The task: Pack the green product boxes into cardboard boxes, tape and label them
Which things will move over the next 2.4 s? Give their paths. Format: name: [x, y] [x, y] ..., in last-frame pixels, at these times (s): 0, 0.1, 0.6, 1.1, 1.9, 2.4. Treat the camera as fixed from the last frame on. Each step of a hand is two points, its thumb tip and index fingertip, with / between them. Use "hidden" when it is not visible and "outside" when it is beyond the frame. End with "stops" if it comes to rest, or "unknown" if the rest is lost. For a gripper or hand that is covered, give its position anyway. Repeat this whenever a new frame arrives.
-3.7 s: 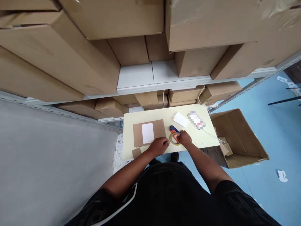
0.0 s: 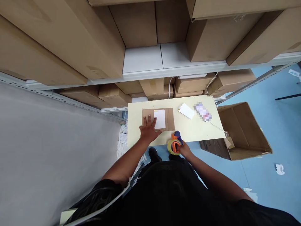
blue and orange tape dispenser: hidden [174, 132] [175, 129] [175, 125] [173, 141] [161, 147]
left hand: [162, 132]/[155, 119] [162, 140]/[157, 125] [163, 136]/[159, 121] [161, 138]/[160, 123] [163, 131]/[159, 117] [164, 131]/[161, 117]

